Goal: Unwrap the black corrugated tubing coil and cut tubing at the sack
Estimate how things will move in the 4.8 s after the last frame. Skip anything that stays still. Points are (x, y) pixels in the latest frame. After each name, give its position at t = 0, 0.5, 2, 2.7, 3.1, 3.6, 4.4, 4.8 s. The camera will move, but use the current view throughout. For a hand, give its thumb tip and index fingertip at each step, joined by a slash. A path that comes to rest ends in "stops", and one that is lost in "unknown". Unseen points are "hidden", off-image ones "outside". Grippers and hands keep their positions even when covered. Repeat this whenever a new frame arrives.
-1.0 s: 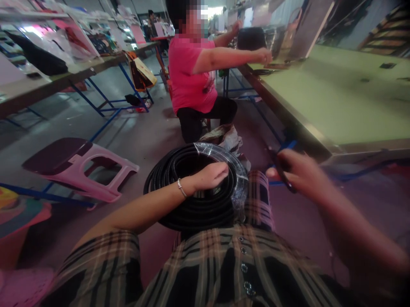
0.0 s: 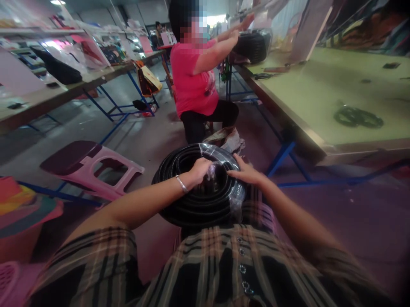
black corrugated tubing coil: (199, 184) (193, 187) (190, 185) (193, 186) (196, 184) stops
clear plastic wrap: (232, 171) (228, 175) (229, 175) (226, 181) (227, 182) (223, 186) (226, 181) (226, 182)
right hand: (227, 172)/(233, 153) (225, 179)/(235, 162) (226, 151)/(226, 152) (231, 150)/(234, 162) (231, 173)/(235, 173) (228, 159)/(228, 159) (232, 154)/(232, 158) (231, 158)/(231, 159)

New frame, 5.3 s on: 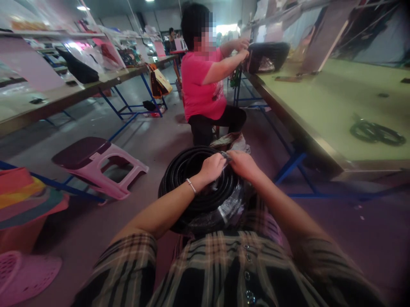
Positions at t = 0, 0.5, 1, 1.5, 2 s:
right hand: (231, 161)/(227, 157) (234, 159)/(234, 162) (304, 159)/(303, 154) unknown

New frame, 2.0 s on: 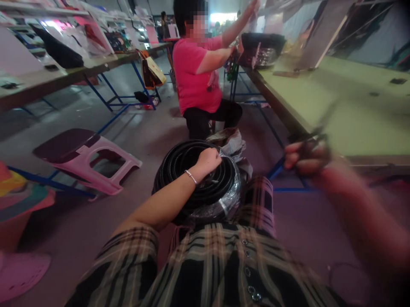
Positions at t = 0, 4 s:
black corrugated tubing coil: (196, 181) (178, 185)
clear plastic wrap: (229, 189) (197, 184)
left hand: (217, 158)/(218, 159) (184, 154)/(195, 164)

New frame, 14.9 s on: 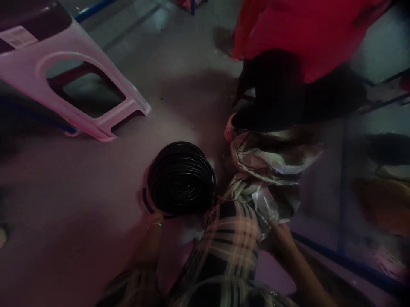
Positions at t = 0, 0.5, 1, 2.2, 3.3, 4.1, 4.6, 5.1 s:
black corrugated tubing coil: hidden (184, 188) outside (188, 174) (192, 179) (197, 174) (190, 169) (186, 188)
clear plastic wrap: hidden hidden (278, 205) (253, 200) (253, 200) hidden hidden hidden
green woven sack: (263, 196) (263, 196) (263, 196) (246, 210) (258, 212) (254, 209) (258, 207) (262, 222)

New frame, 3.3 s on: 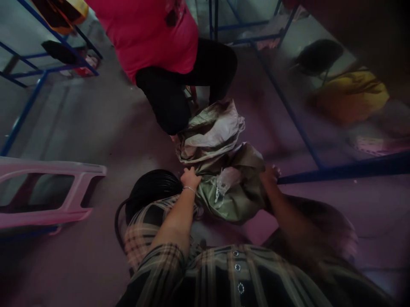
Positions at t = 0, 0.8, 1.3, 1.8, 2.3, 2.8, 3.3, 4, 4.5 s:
black corrugated tubing coil: (154, 201) (152, 196) (147, 195) (140, 214) (134, 233) (119, 233) (117, 245) (133, 233) (146, 224)
black scissors: hidden hidden hidden outside outside hidden hidden (262, 184) (239, 192)
green woven sack: (233, 186) (230, 185) (230, 182) (224, 194) (229, 199) stops
left hand: (200, 174)/(195, 170) (210, 168)/(214, 164) (206, 171)/(207, 166) (203, 167)/(203, 164) (222, 197)/(223, 190) (219, 196)/(218, 192) (217, 190)/(220, 183) (229, 181)/(230, 178) (222, 175)/(223, 169)
right hand: (263, 172)/(267, 165) (230, 161)/(228, 156) unknown

